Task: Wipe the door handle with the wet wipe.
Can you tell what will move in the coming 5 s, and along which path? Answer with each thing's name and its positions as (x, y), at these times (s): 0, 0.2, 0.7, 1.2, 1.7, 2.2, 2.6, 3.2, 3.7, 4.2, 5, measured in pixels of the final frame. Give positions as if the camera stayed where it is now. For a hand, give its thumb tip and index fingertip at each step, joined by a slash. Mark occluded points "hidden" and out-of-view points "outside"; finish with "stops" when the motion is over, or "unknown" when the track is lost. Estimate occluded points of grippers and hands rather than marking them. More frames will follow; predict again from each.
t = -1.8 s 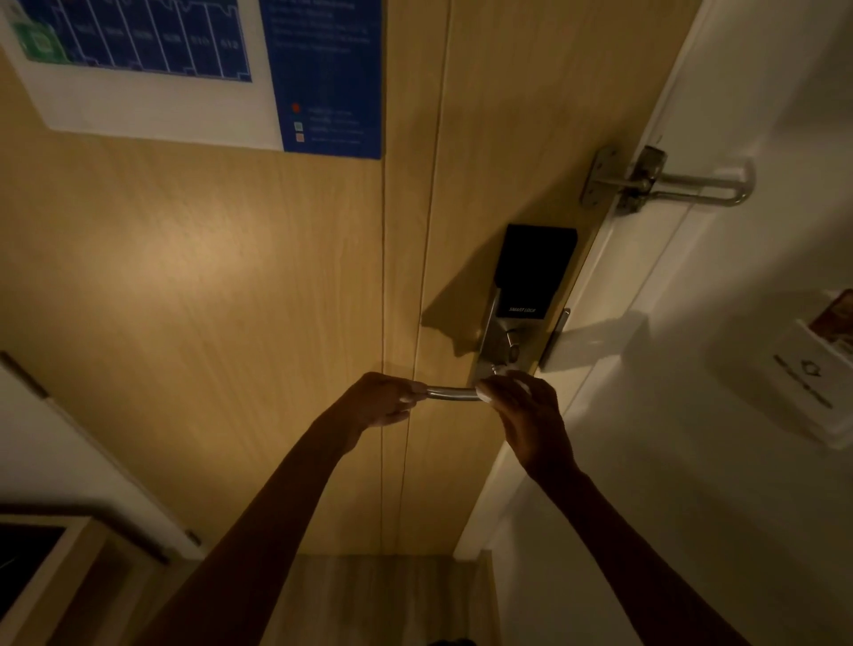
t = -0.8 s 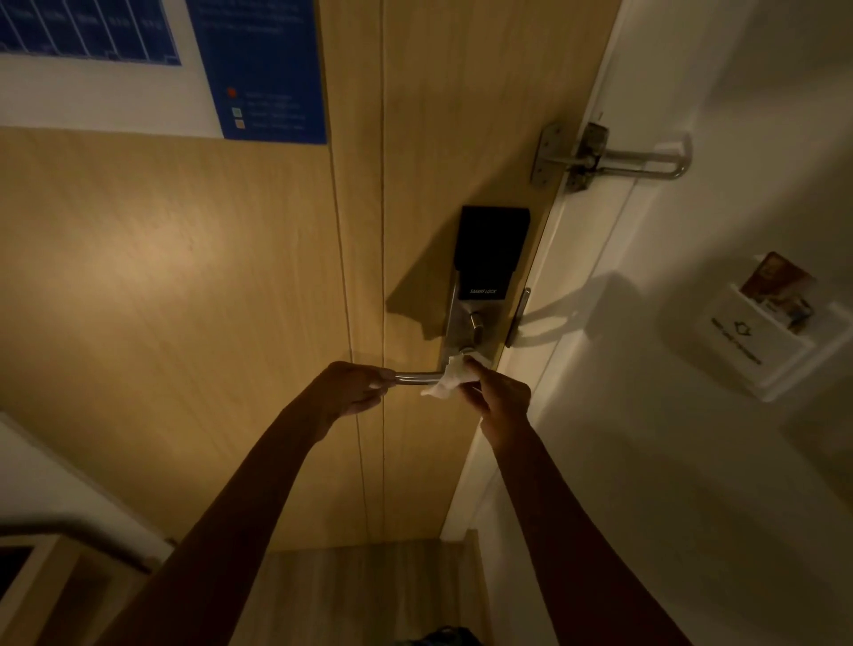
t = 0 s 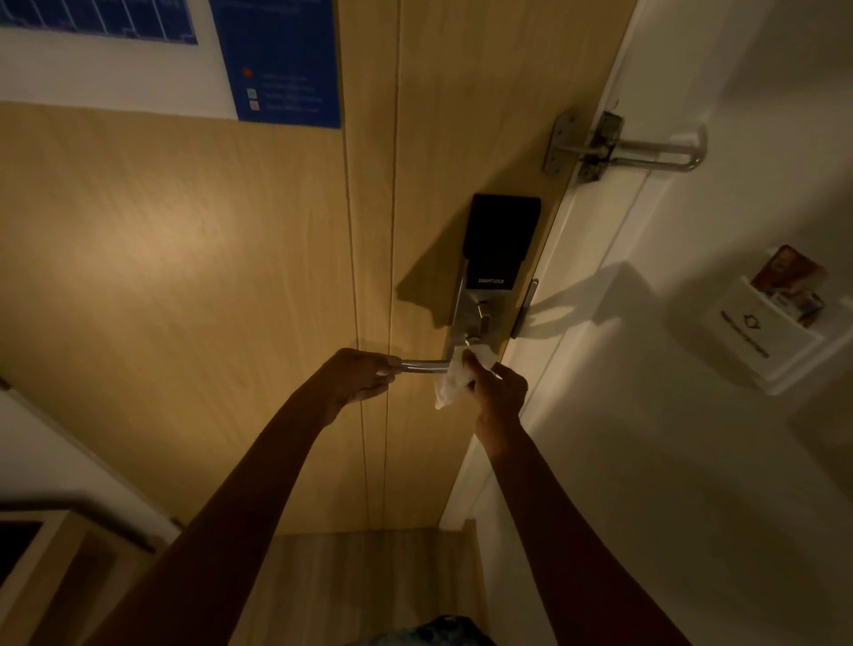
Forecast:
white wet wipe: (457, 373) (470, 367) (467, 370) (466, 369) (469, 361) (462, 370) (417, 372) (448, 371) (419, 371) (467, 364) (449, 369)
right hand: (466, 356)/(477, 362) (481, 347)/(489, 354) (471, 337)/(486, 352) (458, 348)/(470, 351) (456, 365)/(488, 337) (465, 383)/(469, 345) (424, 386)/(427, 364) (455, 384)/(453, 362) (424, 380)/(427, 364) (460, 386)/(479, 359) (453, 383)/(453, 368)

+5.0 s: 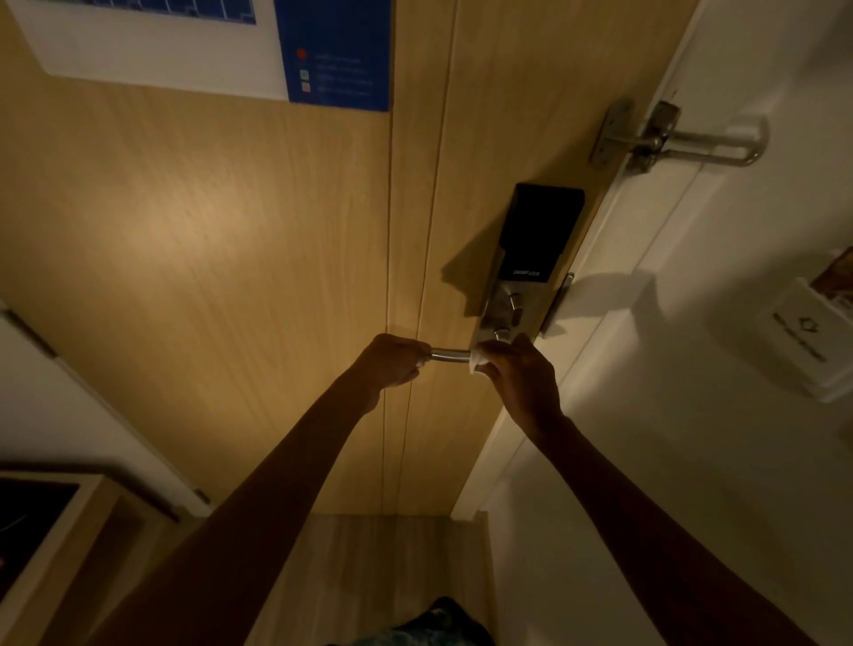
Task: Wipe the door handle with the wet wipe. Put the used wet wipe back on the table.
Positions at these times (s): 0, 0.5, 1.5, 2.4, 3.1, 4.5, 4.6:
white wet wipe: (477, 358) (463, 367) (511, 363) (447, 358) (455, 356) (119, 511) (59, 536)
left hand: (424, 359)/(430, 352) (425, 362)/(429, 362) (407, 404)/(419, 401) (419, 363)/(435, 352) (426, 356)/(439, 355) (8, 588)/(39, 573) outside
right hand: (481, 372)/(482, 357) (459, 359)/(460, 341) (510, 357)/(513, 348) (456, 375)/(447, 347) (449, 358)/(450, 344) (114, 501)/(107, 496) (58, 524)/(44, 527)

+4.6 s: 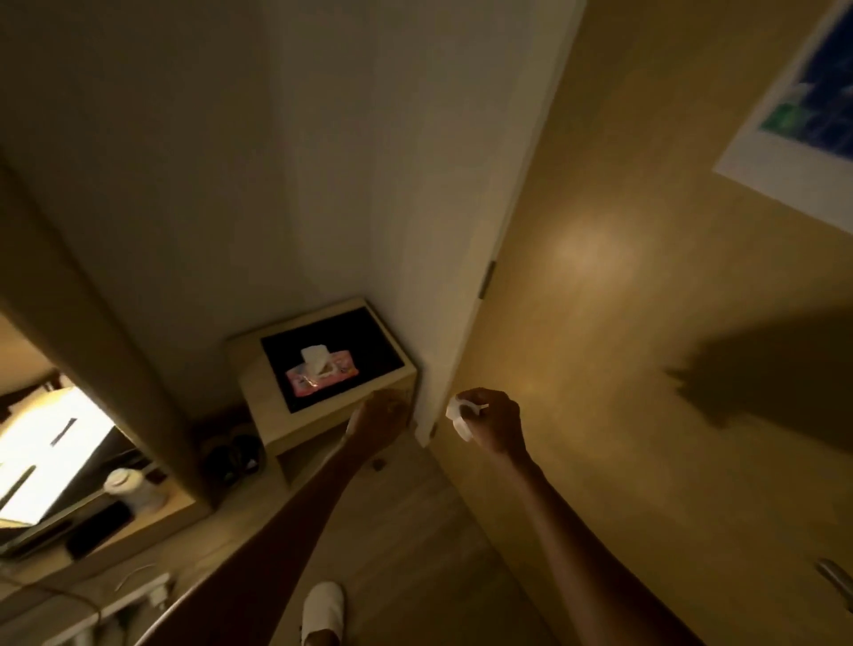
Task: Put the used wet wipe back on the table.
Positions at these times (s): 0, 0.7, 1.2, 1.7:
white wet wipe: (460, 416) (365, 348) (371, 337) (366, 333)
left hand: (399, 407)/(404, 411) (305, 344)/(304, 344) (314, 341)/(305, 342) (313, 338)/(301, 341)
right hand: (465, 409)/(458, 404) (371, 338)/(368, 343) (374, 333)/(373, 337) (369, 327)/(369, 326)

